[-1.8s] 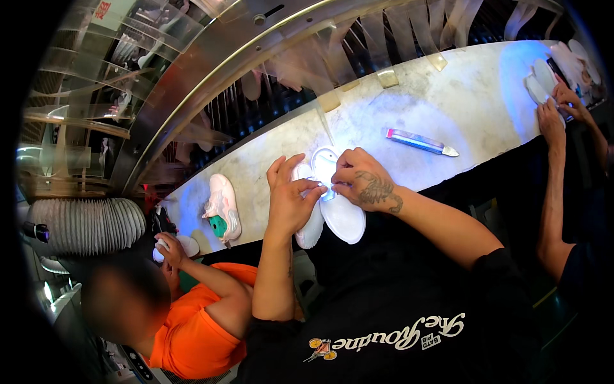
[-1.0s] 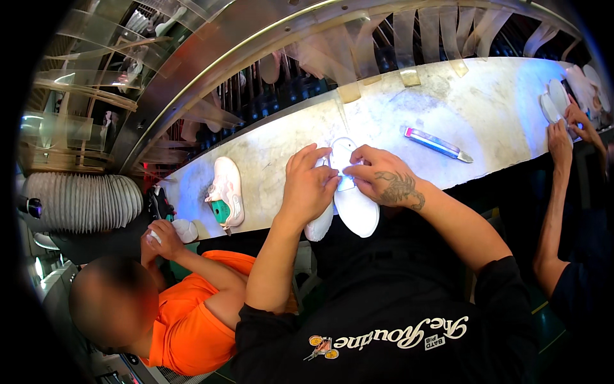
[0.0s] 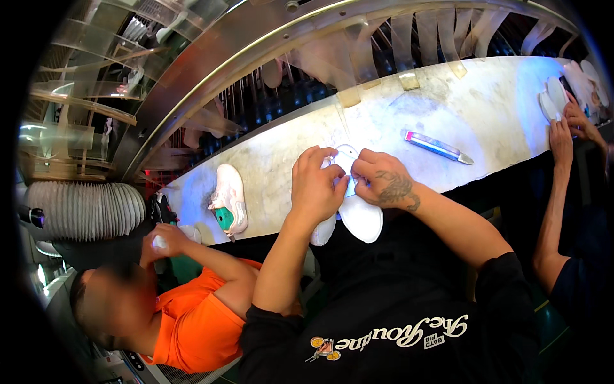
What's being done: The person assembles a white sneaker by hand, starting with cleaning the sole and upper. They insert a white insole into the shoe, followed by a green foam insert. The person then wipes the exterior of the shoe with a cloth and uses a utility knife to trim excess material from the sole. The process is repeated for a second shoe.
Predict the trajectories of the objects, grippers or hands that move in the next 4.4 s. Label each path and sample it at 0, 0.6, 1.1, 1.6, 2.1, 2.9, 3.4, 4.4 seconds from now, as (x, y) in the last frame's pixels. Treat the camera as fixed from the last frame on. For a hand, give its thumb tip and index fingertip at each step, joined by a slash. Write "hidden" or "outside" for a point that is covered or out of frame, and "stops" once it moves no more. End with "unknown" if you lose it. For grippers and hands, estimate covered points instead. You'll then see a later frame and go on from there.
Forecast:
left hand: (344, 181)/(341, 176) (329, 190)/(330, 184) (331, 183)/(331, 179) (332, 185)/(330, 182) (335, 186)/(332, 184) (330, 188)/(313, 169) (329, 194)/(329, 180) (340, 182)/(341, 178)

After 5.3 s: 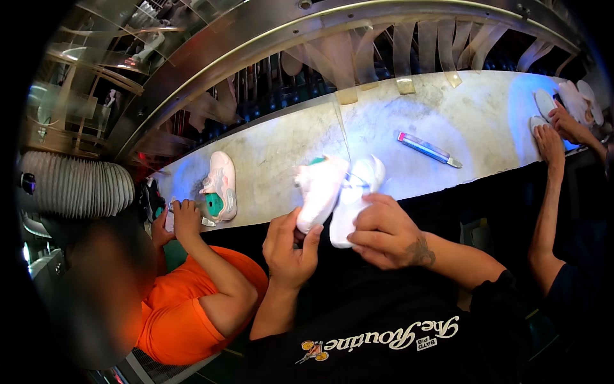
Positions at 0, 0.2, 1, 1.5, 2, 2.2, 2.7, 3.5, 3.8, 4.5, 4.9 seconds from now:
white shoe sole: (353, 200) (356, 251) (378, 256) (375, 250) (379, 248) (381, 246) (385, 241) (390, 233) (393, 231) (401, 227) (406, 227)
pink-white sneaker upper on green last: (320, 190) (349, 200) (376, 217) (384, 218) (386, 213) (386, 209) (372, 207) (364, 194) (363, 189) (368, 190) (373, 189)
left hand: (319, 227)/(301, 211) (339, 230)/(337, 204) (380, 263)/(364, 252) (376, 256)/(359, 248) (379, 256)/(357, 243) (382, 253)/(360, 241) (392, 247)/(378, 234) (393, 238)/(367, 224) (397, 241)/(371, 229) (395, 234)/(375, 223) (396, 231)/(380, 223)
right hand: (358, 247)/(352, 238) (365, 256)/(359, 245) (385, 257)/(391, 247) (383, 252)/(390, 245) (389, 251)/(396, 243) (391, 247)/(401, 234) (394, 245)/(391, 217) (393, 240)/(391, 215) (403, 227)/(401, 202) (400, 239)/(398, 212) (400, 232)/(402, 209)

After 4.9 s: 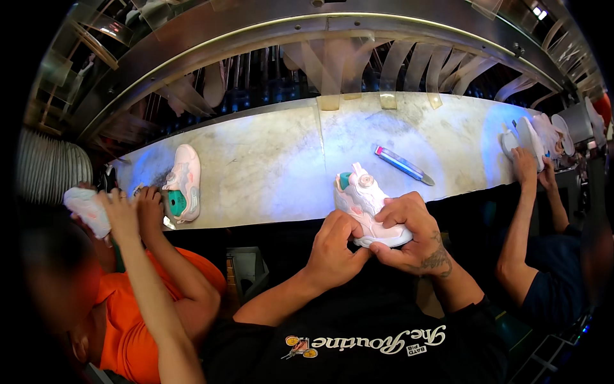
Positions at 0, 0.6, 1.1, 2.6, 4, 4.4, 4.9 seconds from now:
white shoe sole: (384, 240) (385, 233) (378, 228) (395, 228) (336, 262) (328, 253) (317, 246)
pink-white sneaker upper on green last: (366, 202) (369, 199) (367, 194) (386, 202) (342, 217) (331, 210) (325, 205)
left hand: (371, 244)/(356, 235) (379, 236)/(361, 228) (371, 231)/(356, 222) (394, 221)/(389, 190) (348, 278)/(339, 241) (320, 253)/(315, 233) (328, 266)/(312, 232)
right hand: (378, 245)/(384, 223) (389, 238)/(393, 215) (389, 233)/(391, 215) (397, 234)/(404, 190) (349, 264)/(356, 243) (327, 259)/(335, 242) (324, 256)/(335, 243)

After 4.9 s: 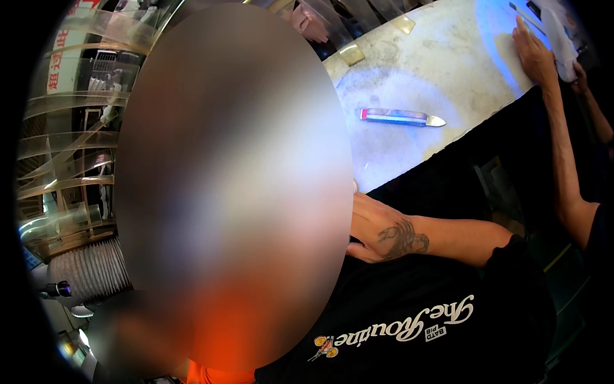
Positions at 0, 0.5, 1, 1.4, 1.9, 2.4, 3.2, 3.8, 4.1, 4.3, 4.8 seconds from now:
white shoe sole: (325, 245) (315, 241) (317, 248) (325, 243) (325, 243) (326, 227) (319, 221) (319, 218) (326, 216) (335, 227) (336, 214)
pink-white sneaker upper on green last: (320, 203) (315, 200) (317, 207) (318, 208) (319, 206) (309, 206) (299, 202) (299, 202) (305, 193) (319, 186) (317, 168)
left hand: (342, 259)/(313, 235) (337, 239)/(298, 218) (333, 246)/(302, 229) (303, 254)/(306, 231) (304, 246)/(302, 238) (320, 236)/(284, 228) (313, 225)/(275, 209) (307, 217)/(274, 208) (293, 201)/(267, 201) (295, 203)/(288, 189) (344, 233)/(310, 211)
right hand: (341, 248)/(343, 235) (333, 239)/(331, 225) (336, 243)/(334, 225) (336, 245)/(338, 219) (332, 245)/(335, 226) (333, 237)/(330, 216) (317, 226)/(315, 214) (316, 217)/(313, 197) (328, 206)/(326, 180) (336, 206)/(318, 164) (296, 160)/(299, 149)

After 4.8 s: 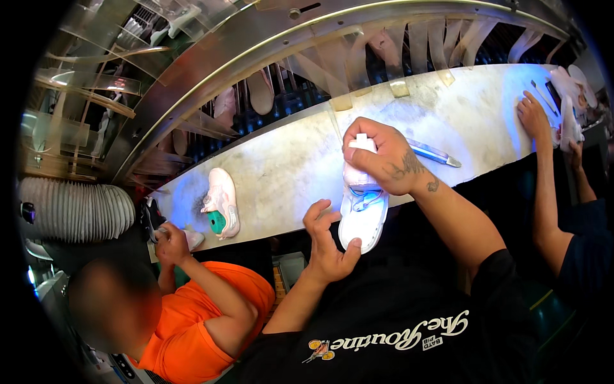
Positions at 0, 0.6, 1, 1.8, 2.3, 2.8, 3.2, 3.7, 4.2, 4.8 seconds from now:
white shoe sole: (363, 219) (368, 234) (368, 239) (324, 191) (311, 196) (316, 203) (313, 185) (326, 185) (297, 178) (316, 185)
pink-white sneaker upper on green last: (362, 171) (348, 182) (346, 187) (355, 181) (339, 183) (344, 192) (353, 173) (372, 183) (341, 175) (329, 174)
left hand: (357, 242)/(334, 212) (352, 249)/(353, 216) (362, 241)/(350, 222) (311, 207)/(306, 161) (291, 202)/(300, 165) (299, 207)/(307, 171) (273, 189)/(290, 162) (312, 184)/(313, 173) (282, 177)/(278, 175) (301, 187)/(314, 170)
right hand: (347, 158)/(349, 150) (333, 184)/(336, 167) (333, 193)/(335, 173) (345, 167)/(352, 152) (342, 168)/(332, 158) (334, 188)/(350, 177) (349, 149)/(353, 146) (392, 175)/(381, 161) (351, 176)/(352, 154) (330, 189)/(328, 179)

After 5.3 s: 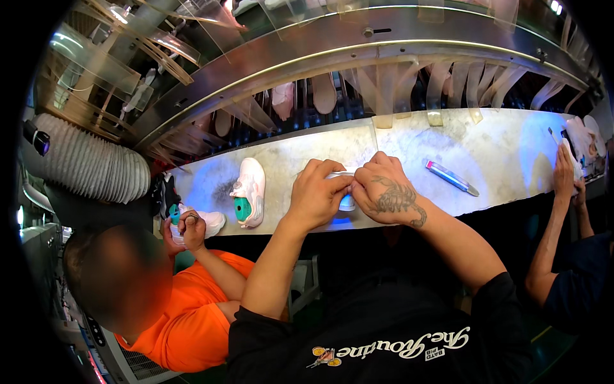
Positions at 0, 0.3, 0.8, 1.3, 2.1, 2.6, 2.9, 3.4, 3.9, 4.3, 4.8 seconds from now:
pink-white sneaker upper on green last: (355, 182) (361, 187) (361, 182) (361, 184) (366, 188) (365, 183) stops
right hand: (356, 189)/(360, 187) (367, 191)/(371, 193) (364, 201)/(364, 191) (361, 199)/(364, 191) (370, 205)/(375, 201) (365, 197)/(364, 186) (367, 193)/(369, 185) (368, 190)/(370, 184) (367, 189)/(370, 185) (370, 192)/(371, 186) (369, 196)/(367, 184)

